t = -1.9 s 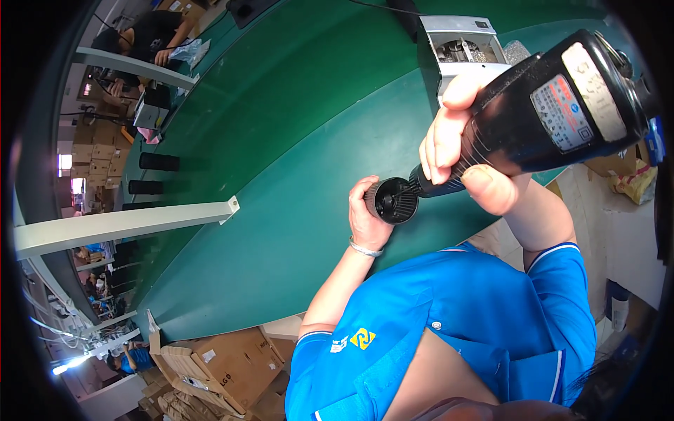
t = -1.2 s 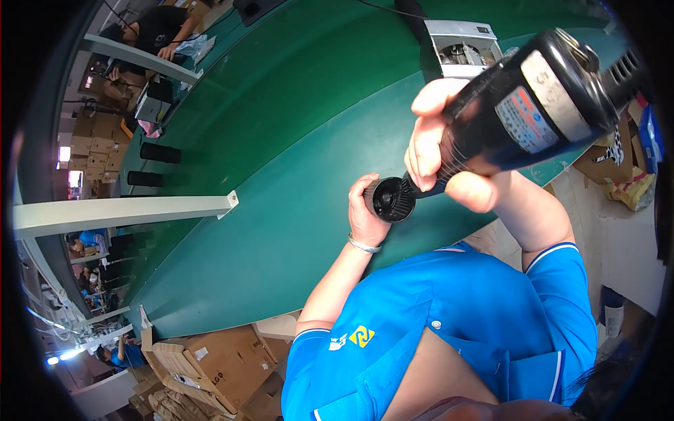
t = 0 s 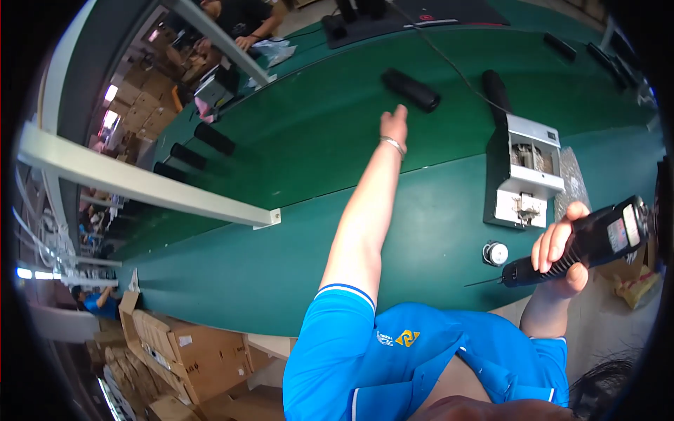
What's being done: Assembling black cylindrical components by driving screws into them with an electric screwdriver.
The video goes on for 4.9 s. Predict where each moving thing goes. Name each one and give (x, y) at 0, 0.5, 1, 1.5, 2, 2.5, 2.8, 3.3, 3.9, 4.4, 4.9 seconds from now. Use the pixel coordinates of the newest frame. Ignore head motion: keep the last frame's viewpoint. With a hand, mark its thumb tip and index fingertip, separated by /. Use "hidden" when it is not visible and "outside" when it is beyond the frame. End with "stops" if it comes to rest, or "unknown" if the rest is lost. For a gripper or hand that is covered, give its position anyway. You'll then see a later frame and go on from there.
black electric screwdriver: (579, 244) (529, 222) (509, 170) (541, 145) (525, 194) (511, 203) (497, 194) (503, 205) (536, 230) (624, 233) (600, 191)
black cylindrical housing: (215, 138) (215, 138) (215, 138) (215, 138) (215, 138) (222, 127) (221, 129) (266, 120) (391, 264) (404, 256) (405, 256)
left hand: (395, 109)/(395, 116) (380, 230)/(366, 211) (377, 230)/(363, 215) (367, 216)/(354, 201) (260, 139)/(246, 146) (247, 126)/(233, 144) (242, 130)/(230, 144) (296, 128)/(283, 131) (400, 259)/(390, 230) (405, 257)/(397, 231) (405, 258)/(397, 230)
right hand: (573, 275)/(572, 196) (521, 238)/(514, 175) (504, 202)/(525, 144) (510, 179)/(528, 142) (502, 195)/(522, 153) (498, 198)/(528, 156) (486, 190)/(521, 146) (489, 224)/(504, 162) (521, 255)/(523, 177) (616, 217)/(616, 167) (593, 168)/(600, 139)

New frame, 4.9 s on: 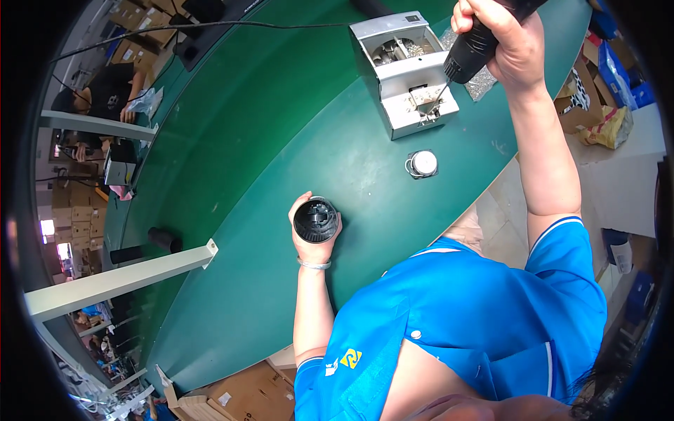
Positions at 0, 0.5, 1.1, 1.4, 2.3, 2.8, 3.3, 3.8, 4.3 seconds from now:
black electric screwdriver: (490, 29) (520, 105) (446, 106) (404, 70) (367, 84) (348, 96) (548, 48) (496, 32) (524, 124)
black cylindrical housing: (316, 220) (332, 228) (332, 224) (327, 219) (325, 218) (323, 218) (314, 209) (328, 216) (336, 217)
left hand: (337, 217)/(310, 197) (346, 226)/(317, 205) (348, 231)/(317, 208) (345, 231)/(318, 207) (344, 230)/(319, 208) (345, 228)/(319, 205) (331, 221)/(302, 202) (336, 221)/(306, 203) (346, 217)/(311, 202)
right hand: (463, 10)/outside (553, 59)/outside (424, 140)/(382, 24) (328, 174)/(292, 89) (301, 191)/(300, 142) (299, 203)/(297, 162) (569, 31)/outside (477, 14)/outside (544, 70)/outside

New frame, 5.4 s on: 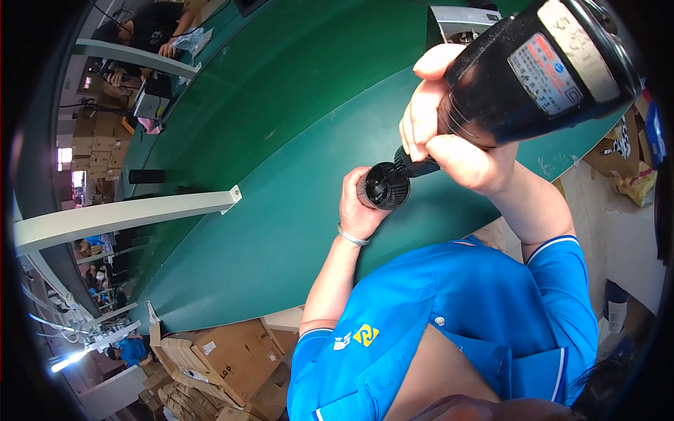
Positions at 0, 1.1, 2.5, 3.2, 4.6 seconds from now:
black electric screwdriver: (516, 84) (617, 81) (573, 117) (536, 92) (606, 72)
black cylindrical housing: hidden (370, 175) (383, 188) (382, 186) (357, 172)

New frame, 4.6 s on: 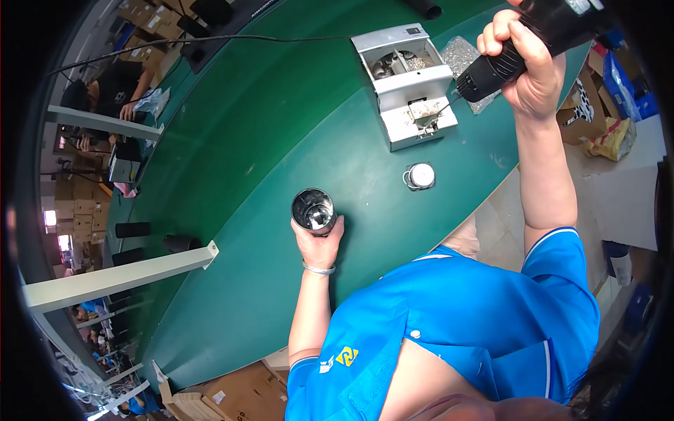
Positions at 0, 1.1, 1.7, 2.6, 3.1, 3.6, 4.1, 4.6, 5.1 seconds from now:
black electric screwdriver: (524, 44) (470, 142) (421, 110) (424, 116) (419, 119) (409, 126) (410, 171) (495, 162) (487, 137)
black cylindrical housing: (314, 210) (308, 241) (306, 220) (292, 224) (293, 224) (293, 230) (290, 266) (255, 224) (211, 118)
left hand: (339, 221)/(304, 205) (344, 221)/(310, 208) (344, 218)/(318, 204) (342, 217)/(317, 206) (343, 217)/(318, 204) (344, 217)/(316, 204) (345, 223)/(315, 214) (335, 211)/(307, 199) (243, 105)/(240, 116)
right hand: (503, 28)/outside (508, 173)/(431, 34) (362, 184)/(336, 84) (346, 197)/(324, 119) (344, 203)/(322, 122) (345, 208)/(314, 145) (469, 222)/(385, 30) (570, 185)/(510, 52) (501, 153)/(463, 69)

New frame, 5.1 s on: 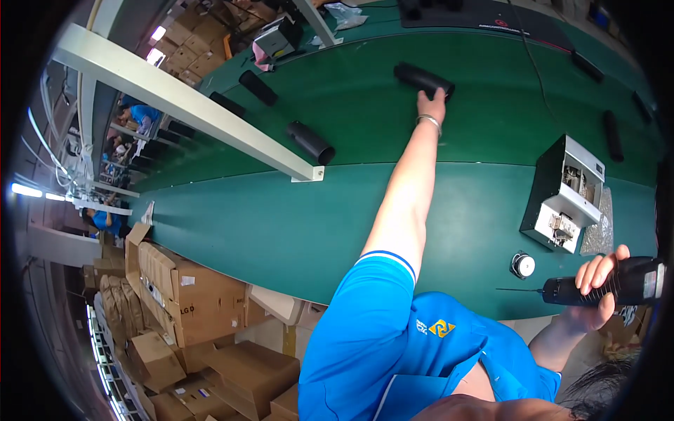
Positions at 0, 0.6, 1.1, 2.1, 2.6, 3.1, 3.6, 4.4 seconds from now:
black electric screwdriver: (606, 284) (587, 263) (592, 272) (597, 267) (596, 265) (590, 254) (575, 240) (572, 227)
black cylindrical housing: (423, 80) (477, 37) stops
black cylindrical housing: (311, 143) (295, 135) (368, 114) (437, 143) (414, 125) (456, 56) stops
left hand: (439, 90)/(425, 94) (331, 133)/(310, 130) (376, 111)/(355, 115) (410, 127)/(424, 130) (423, 117)/(418, 125) (459, 161)/(447, 143) (454, 182)/(447, 162) (454, 173)/(445, 155)
right hand: (607, 299)/(622, 237) (571, 284)/(584, 221) (566, 288)/(584, 228) (573, 286)/(586, 221) (574, 284)/(588, 220) (567, 273)/(580, 215) (552, 253)/(568, 205) (557, 236)/(574, 189)

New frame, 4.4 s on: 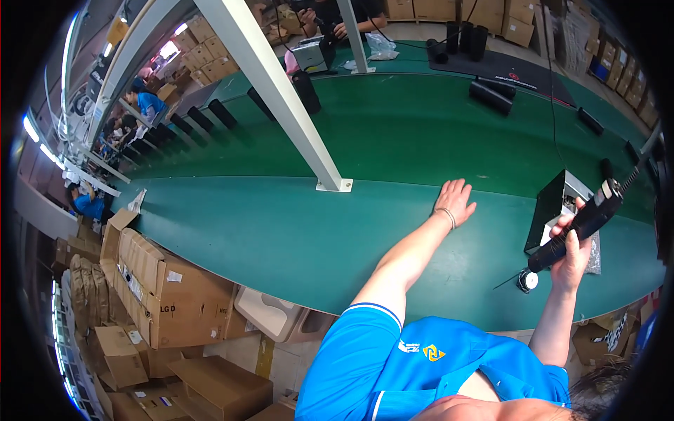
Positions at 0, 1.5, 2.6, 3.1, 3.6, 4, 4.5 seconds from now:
black electric screwdriver: (577, 226) (559, 214) (622, 258) (627, 240) (612, 243) (614, 289) (622, 247)
black cylindrical housing: (306, 93) (322, 84) (472, 186) (485, 243) (480, 254) (478, 264) (475, 256)
left hand: (470, 200)/(463, 184) (331, 84)/(311, 81) (454, 207)/(457, 180) (461, 251)/(478, 225) (461, 258)/(475, 230) (457, 273)/(472, 244) (453, 273)/(466, 242)
right hand: (568, 232)/(577, 201) (555, 211)/(571, 189) (607, 255)/(621, 226) (626, 226)/(633, 207) (617, 225)/(620, 206) (630, 280)/(637, 240) (615, 253)/(618, 200)

